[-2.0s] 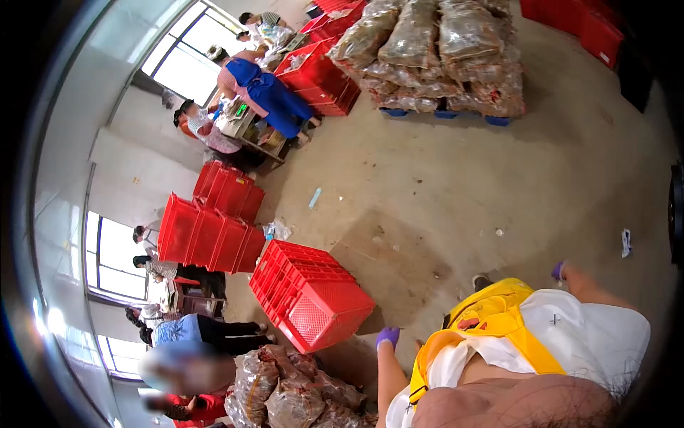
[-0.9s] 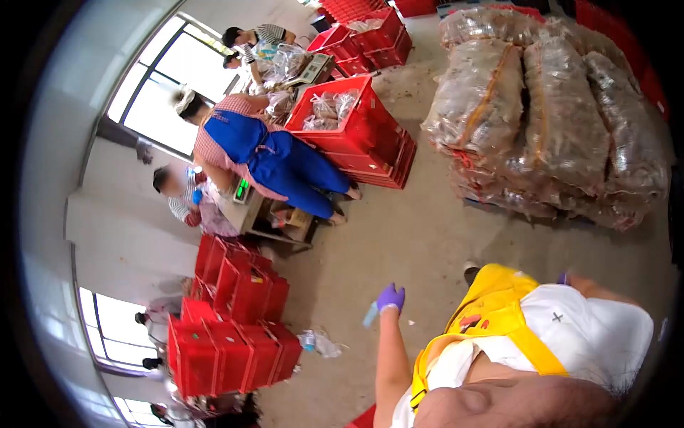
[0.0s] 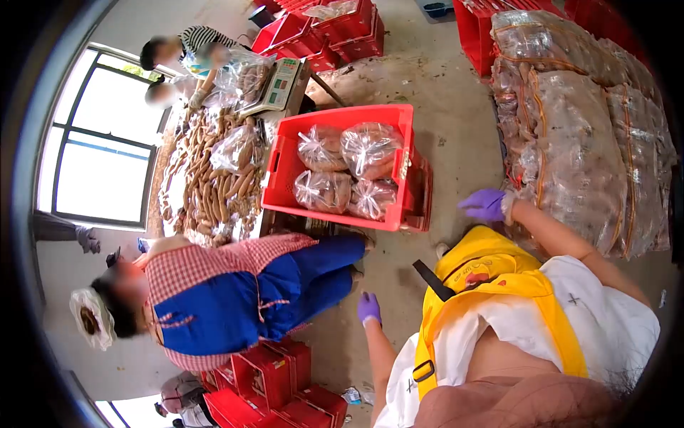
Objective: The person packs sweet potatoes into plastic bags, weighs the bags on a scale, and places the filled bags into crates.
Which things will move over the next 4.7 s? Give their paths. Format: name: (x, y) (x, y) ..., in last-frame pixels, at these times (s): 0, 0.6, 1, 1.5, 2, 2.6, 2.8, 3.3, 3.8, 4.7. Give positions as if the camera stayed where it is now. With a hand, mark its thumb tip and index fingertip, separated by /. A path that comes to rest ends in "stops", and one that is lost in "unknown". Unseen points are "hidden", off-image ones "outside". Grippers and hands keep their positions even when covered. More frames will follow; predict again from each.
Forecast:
clear plastic bag of sweet potatoes: (244, 81) (244, 81) (244, 81) (244, 81) (244, 81) (243, 73) (235, 63) (237, 69) (238, 69) (243, 77)
long sweet potato: hidden hidden hidden hidden (239, 76) (239, 76) (239, 76) (239, 76) (236, 86) (219, 71)
left hand: (374, 297)/(369, 297) (364, 130)/(343, 130) (371, 129)/(343, 138) (368, 127)/(342, 138) (246, 90)/(240, 97) (228, 83)/(225, 84) (213, 70)/(213, 69) (212, 75)/(215, 77) (219, 78)/(215, 84) (231, 98)/(234, 99)
right hand: (470, 215)/(464, 208) (429, 80)/(429, 83) (397, 36)/(397, 40) (331, 55)/(326, 62) (248, 47)/(247, 44) (232, 47)/(233, 50) (226, 44)/(227, 47) (235, 46)/(234, 48) (233, 91)/(233, 94) (215, 64)/(217, 74)

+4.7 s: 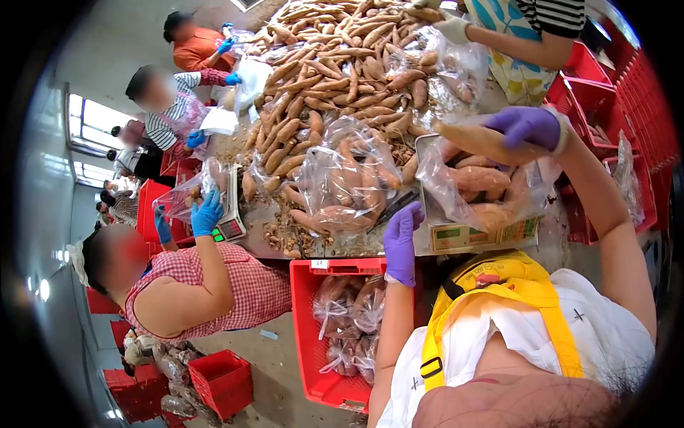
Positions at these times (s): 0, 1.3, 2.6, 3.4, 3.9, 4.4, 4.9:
clear plastic bag of sweet potatoes: (483, 187) (483, 187) (466, 151) (459, 135) (455, 134) (454, 129) (451, 126)
slender sweet potato: hidden hidden hidden hidden hidden (341, 184) (348, 145)
left hand: (411, 214)/(416, 207) (486, 244)/(476, 223) (323, 131)/(314, 132) (299, 140)/(306, 136) (408, 123)/(401, 109) (355, 207)/(344, 211) (364, 150)/(355, 151)
right hand: (501, 144)/(474, 144) (573, 186)/(595, 150) (539, 128)/(534, 129) (526, 131)/(519, 130) (539, 143)/(532, 140) (538, 142)/(531, 141) (547, 140)/(537, 136)

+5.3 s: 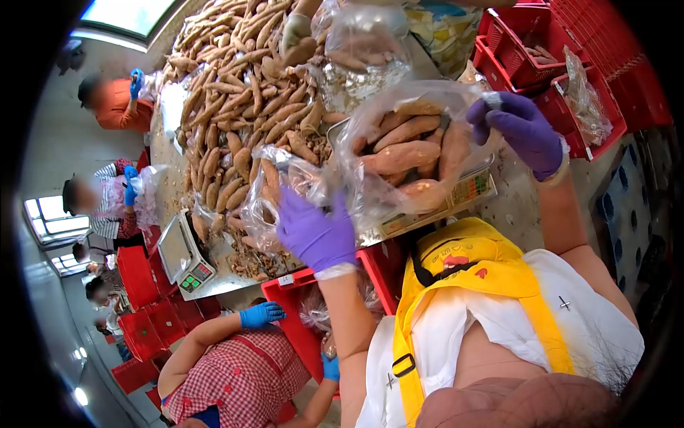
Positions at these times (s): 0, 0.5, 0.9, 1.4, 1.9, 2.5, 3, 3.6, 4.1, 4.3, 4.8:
clear plastic bag of sweet potatoes: (406, 150) (502, 167) (367, 401) outside outside outside outside hidden hidden hidden hidden
red crate with tied bags of sweet potatoes: (326, 310) (326, 310) (326, 310) (326, 310) (351, 323) (348, 311) (334, 325) (321, 313) (307, 333) (299, 339) (277, 350)
left hand: (344, 193)/(298, 188) (322, 47)/(362, 35) (370, 185)/(356, 175) (414, 360)/(407, 357) (415, 427)/(411, 424) outside outside outside outside outside outside
right hand: (493, 115)/(473, 118) (484, 44)/(452, 31) (464, 100)/(444, 94) (408, 299)/(391, 292) (375, 403)/(366, 396) (369, 393)/(372, 391) (389, 391)/(389, 384) (388, 358)/(387, 353) (359, 365)/(358, 358) (346, 372)/(345, 365) (306, 383)/(306, 379)

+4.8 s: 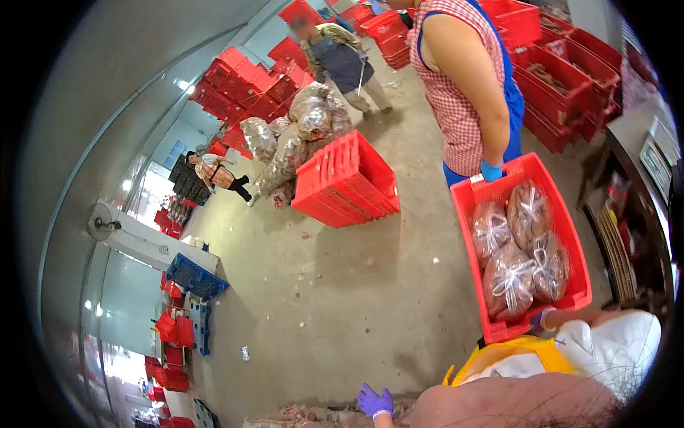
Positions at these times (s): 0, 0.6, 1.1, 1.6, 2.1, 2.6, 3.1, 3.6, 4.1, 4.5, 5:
red crate with tied bags of sweet potatoes: (520, 248) (461, 191) (440, 137) (411, 102) (385, 86) (363, 72) (354, 70) (341, 66) (333, 66) (326, 67) (314, 77)
left hand: (386, 390)/(363, 385) (401, 305)/(388, 307) (393, 227)/(389, 234) (363, 161)/(362, 169) (358, 121)/(357, 128) (321, 97)/(320, 102) (310, 86)/(310, 89) (293, 70)/(288, 70) (292, 74)/(289, 76) (293, 69)/(286, 73) (294, 59)/(288, 61)
right hand: (528, 323)/(528, 321) (498, 237)/(498, 237) (454, 172)/(456, 173) (426, 118)/(430, 119) (390, 100)/(392, 101) (370, 77)/(373, 79) (360, 76)/(360, 79) (351, 66)/(352, 67) (341, 66)/(341, 68) (335, 64)/(336, 65) (326, 69)/(327, 70)

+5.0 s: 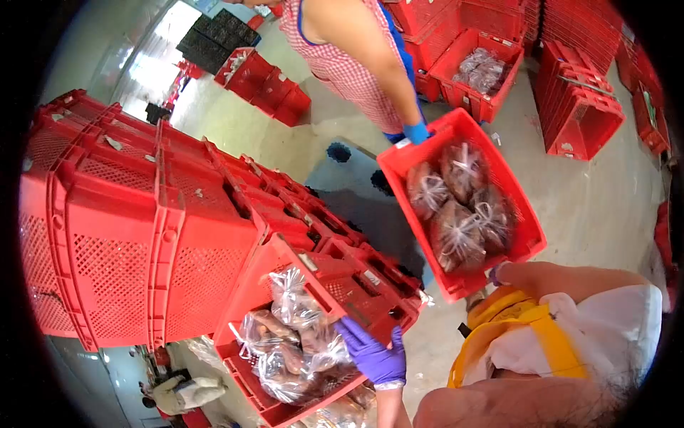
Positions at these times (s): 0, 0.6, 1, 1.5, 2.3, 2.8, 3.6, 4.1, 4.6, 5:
red crate with tied bags of sweet potatoes: (461, 203) (380, 160) (344, 155) (328, 159) (336, 163) (336, 163) hidden hidden hidden hidden
left hand: (397, 330)/(345, 322) (365, 307)/(325, 311) (342, 307)/(307, 311) (341, 314)/(307, 318) (479, 263)/(452, 284) (610, 211)/(612, 229) (600, 304)/(604, 297) outside (583, 409)/(591, 393) outside
right hand: (497, 277)/(495, 275) (427, 201)/(427, 202) (385, 188)/(387, 190) (365, 183)/(365, 185) (464, 107)/(464, 113) (478, 167)/(476, 165) (449, 354)/(447, 350) outside outside outside

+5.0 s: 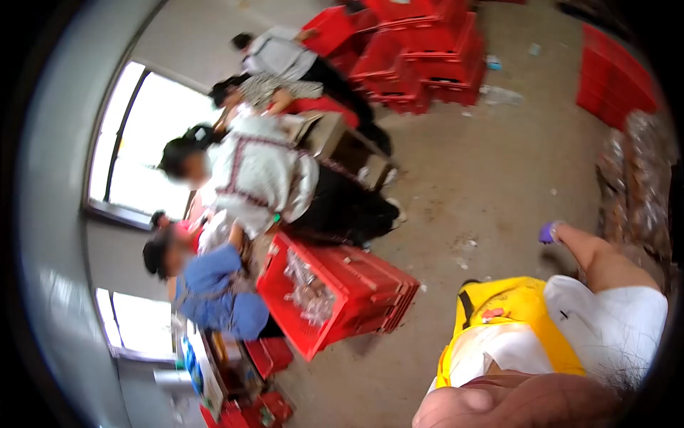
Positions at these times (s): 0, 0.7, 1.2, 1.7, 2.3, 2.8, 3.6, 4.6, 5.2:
empty red plastic crate: hidden (587, 65) (587, 65) (587, 65) (584, 65) (568, 49) outside outside outside
left hand: (380, 340)/(374, 338) (426, 180)/(422, 181) (501, 43)/(499, 44) (532, 24)/(531, 25) (581, 37)/(586, 41) (559, 19)/(561, 21) outside outside outside
right hand: (544, 243)/(546, 241) (572, 175)/(570, 175) (579, 183)/(579, 186) (584, 44)/(589, 50) (587, 36)/(600, 40) (594, 37)/(605, 41) (583, 53)/(583, 58) outside outside

